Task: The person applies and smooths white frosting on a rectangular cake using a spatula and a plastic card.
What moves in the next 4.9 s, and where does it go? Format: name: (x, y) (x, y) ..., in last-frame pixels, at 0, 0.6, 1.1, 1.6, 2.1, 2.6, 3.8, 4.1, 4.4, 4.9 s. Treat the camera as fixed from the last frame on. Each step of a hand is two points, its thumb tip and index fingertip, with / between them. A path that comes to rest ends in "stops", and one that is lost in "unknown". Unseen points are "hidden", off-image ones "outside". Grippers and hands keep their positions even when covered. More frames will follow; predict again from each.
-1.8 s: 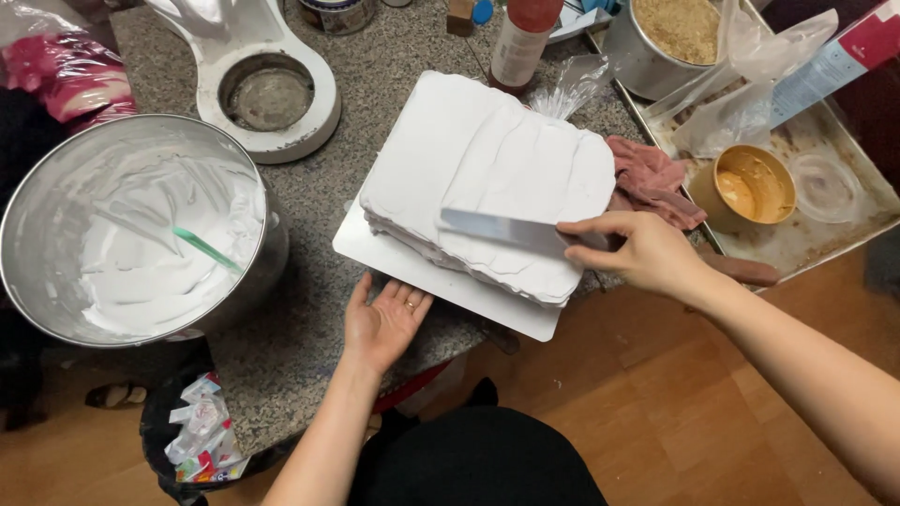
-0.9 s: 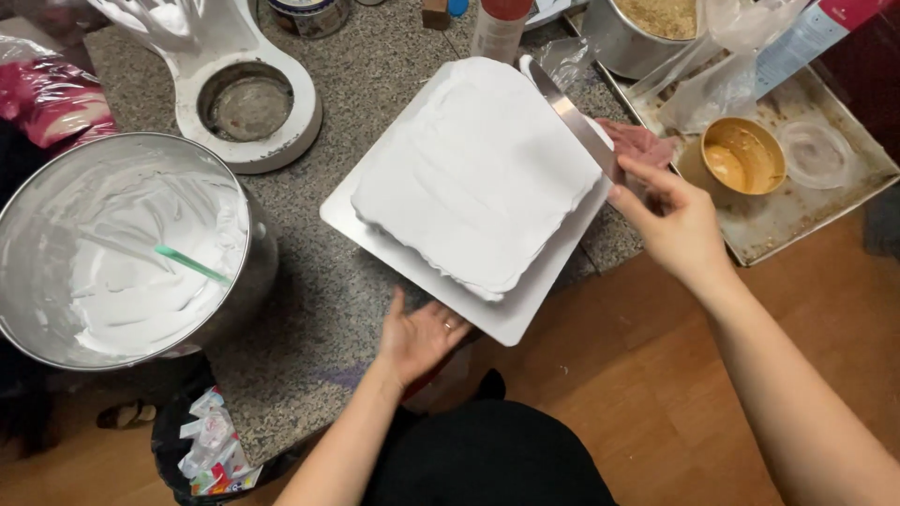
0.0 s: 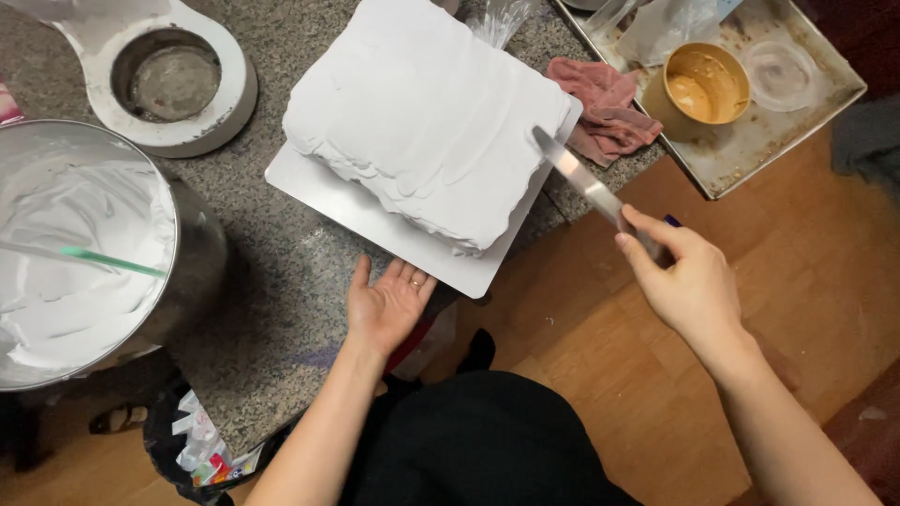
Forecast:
long icing spatula with wooden handle: (640, 236) (664, 227) (615, 285) (663, 197) (581, 287) (628, 178) (563, 245) (582, 201) (603, 134) (571, 217)
left hand: (363, 255)/(412, 239) (349, 256)/(394, 244) (347, 261)/(391, 247) (345, 262)/(391, 248) (347, 261)/(392, 245) (347, 260)/(392, 246) (327, 247)/(374, 233) (318, 240)/(363, 227) (324, 247)/(372, 233) (320, 247)/(365, 227)
right hand: (626, 245)/(628, 217) (634, 229)/(633, 209) (591, 294)/(588, 262) (630, 197)/(633, 175) (549, 298)/(542, 270) (599, 181)/(604, 157) (529, 258)/(520, 226) (541, 207)/(534, 185) (583, 144)/(581, 117) (535, 231)/(523, 201)

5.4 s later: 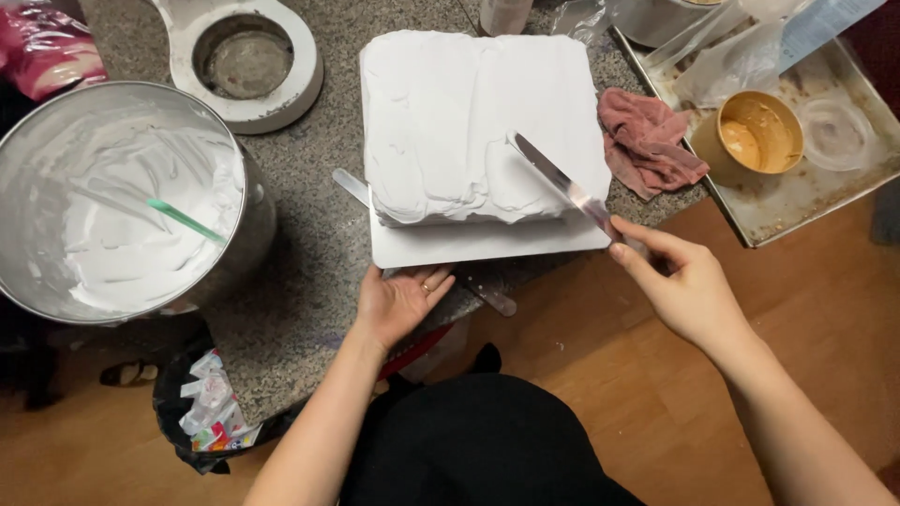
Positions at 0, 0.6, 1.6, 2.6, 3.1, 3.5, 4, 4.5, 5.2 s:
white frosted rectangular cake on board: (482, 138) (456, 138) (456, 140) (411, 151) (434, 148) (441, 140) (451, 135) (458, 133) (442, 136)
long icing spatula with wooden handle: (626, 242) (587, 267) (547, 312) (412, 273) (559, 289) (579, 295) (666, 222) (576, 297) (653, 189)
right hand: (617, 258)/(613, 228) (586, 287)/(580, 260) (553, 317)/(530, 299) (399, 288)/(388, 255) (547, 305)/(548, 271) (557, 296)/(561, 269) (648, 230)/(656, 205) (562, 310)/(561, 280) (634, 202)/(642, 179)

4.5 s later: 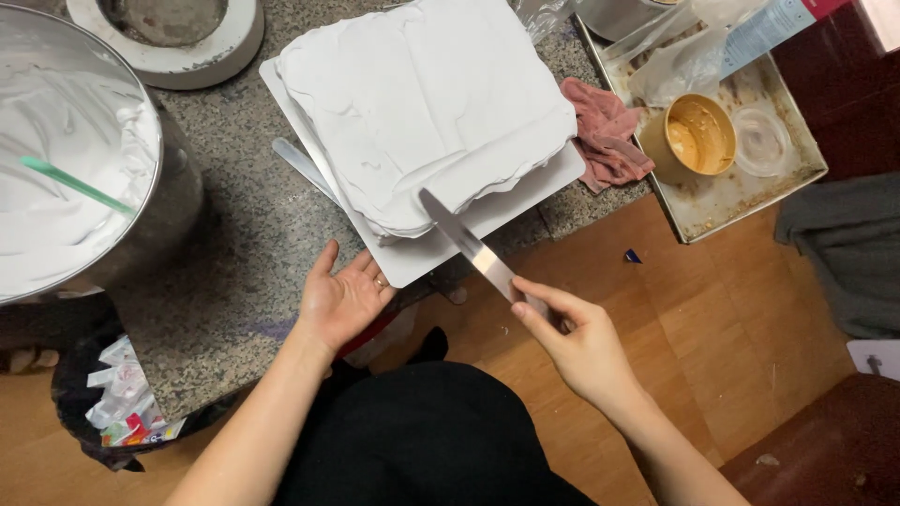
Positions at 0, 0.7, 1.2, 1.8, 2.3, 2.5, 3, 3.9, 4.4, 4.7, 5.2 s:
white frosted rectangular cake on board: (425, 119) (415, 119) (416, 120) (412, 119) (420, 118) (423, 119) (422, 126) (433, 139) stops
long icing spatula with wooden handle: (532, 302) (615, 197) (513, 280) (607, 162) (504, 243) (530, 217) (575, 135) (321, 190) (388, 246) (336, 295) (351, 284)
left hand: (330, 236)/(382, 233) (328, 233)/(380, 231) (305, 214)/(359, 208) (305, 216)/(358, 212) (321, 217)/(374, 213) (317, 216)/(371, 212) (303, 218)/(354, 211) (321, 239)/(370, 233) (295, 273)/(344, 260) (290, 291)/(336, 277) (295, 364)/(350, 335)
right hand: (517, 315)/(517, 284) (595, 209)/(605, 186) (485, 293)/(486, 259) (586, 169)/(598, 141) (477, 259)/(474, 225) (499, 224)/(497, 197) (545, 143)/(554, 120) (230, 215)/(227, 187) (343, 283)/(325, 237) (238, 279)/(236, 291) (301, 292)/(269, 286)

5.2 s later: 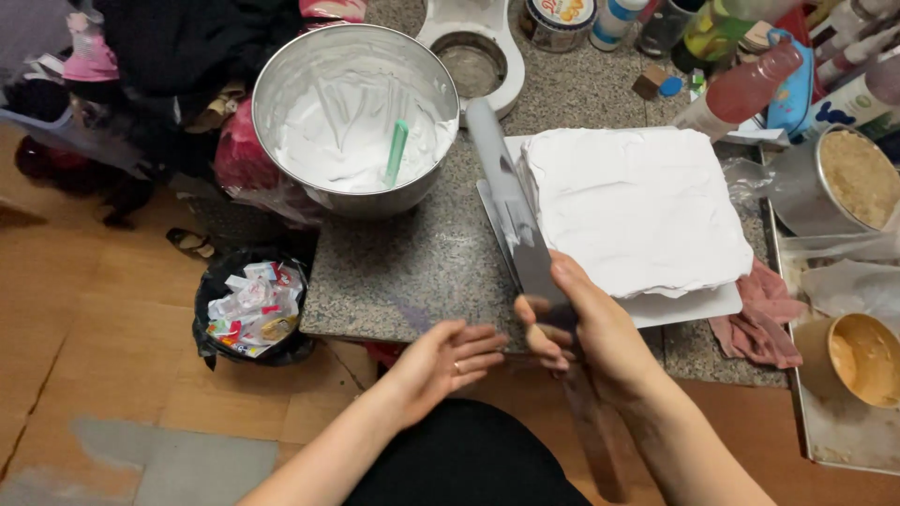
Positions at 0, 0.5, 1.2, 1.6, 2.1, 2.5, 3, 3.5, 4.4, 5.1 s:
white frosted rectangular cake on board: (633, 215) (633, 215) (633, 215) (633, 215) (633, 239) (677, 224) (660, 229) (649, 231) (666, 242) (670, 248)
long icing spatula with wooden handle: (541, 288) (324, 139) (364, 133) (331, 135) stops
black plastic card: hidden hidden hidden hidden (766, 137) (697, 132) (807, 125) (810, 284) (742, 276) (710, 324)
left hand: (460, 324)/(496, 331) (339, 249)/(299, 210) (400, 220)/(412, 184) (494, 254)/(485, 246) (463, 269)/(481, 271) (466, 313)/(499, 303) (474, 279)/(500, 276) (477, 267)/(506, 271) (491, 280)/(517, 286) (492, 289)/(519, 295)
right hand: (560, 264)/(522, 251) (447, 253)/(425, 223) (774, 274)/(765, 251) (868, 303)/(855, 291) (799, 158)/(792, 151) (701, 138)/(703, 118) (808, 138)/(810, 140) (788, 306)/(785, 311) (724, 289)/(731, 288) (697, 342)/(703, 340)

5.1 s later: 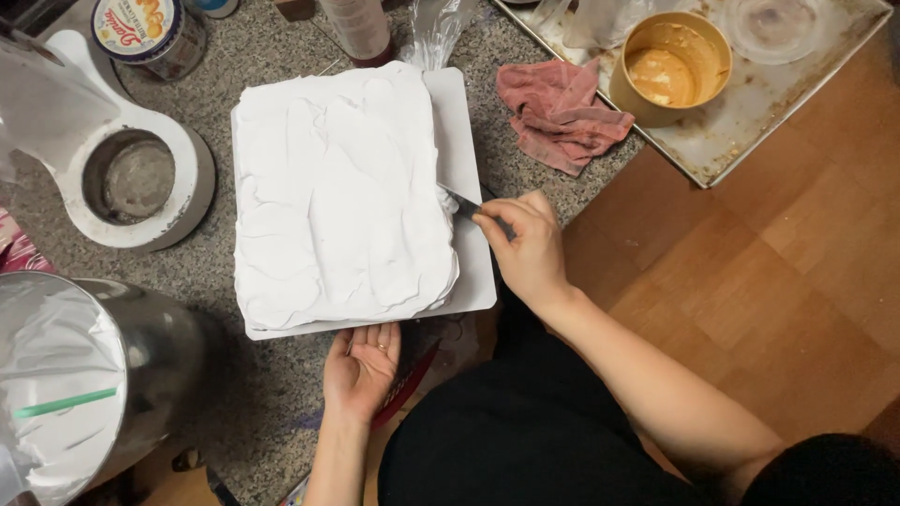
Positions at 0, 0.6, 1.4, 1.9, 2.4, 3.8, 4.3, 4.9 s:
white frosted rectangular cake on board: (352, 200) (309, 216) (134, 381) (134, 381) (134, 381) (340, 203) (349, 209) (356, 210)
black plastic card: (463, 204) (423, 247) (12, 314) (134, 278) (103, 229) (414, 306) (425, 288) (447, 237)
left hand: (347, 326)/(371, 303) (350, 314)/(368, 302) (338, 391)/(359, 367) (79, 402)/(82, 385) (114, 392)/(65, 378) (355, 324)/(365, 298) (357, 330)/(367, 304) (356, 336)/(367, 310)
right hand: (478, 222)/(480, 214) (449, 262)/(501, 216) (42, 273)/(56, 278) (139, 249)/(164, 259) (125, 191)/(139, 191) (431, 297)/(430, 296) (437, 280)/(436, 277) (461, 231)/(468, 230)

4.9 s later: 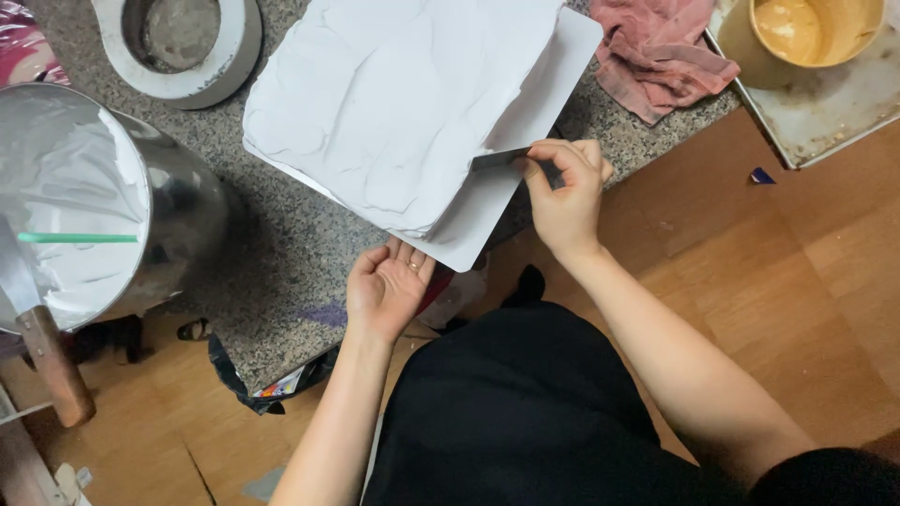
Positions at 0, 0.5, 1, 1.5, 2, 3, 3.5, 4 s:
white frosted rectangular cake on board: (411, 101) (400, 96) (415, 91) (411, 81) (409, 95) (403, 105) (403, 113) (406, 105)
black plastic card: (501, 157) (636, 32) (259, 74) (185, 118) (453, 7) (416, 224) (524, 149) (443, 196)
right hand: (515, 156)/(523, 156) (650, 56)/(659, 50) (290, 88)/(293, 78) (198, 118)/(208, 108) (464, 66)/(478, 55) (436, 220)/(435, 219) (540, 150)/(544, 150) (464, 191)/(464, 189)

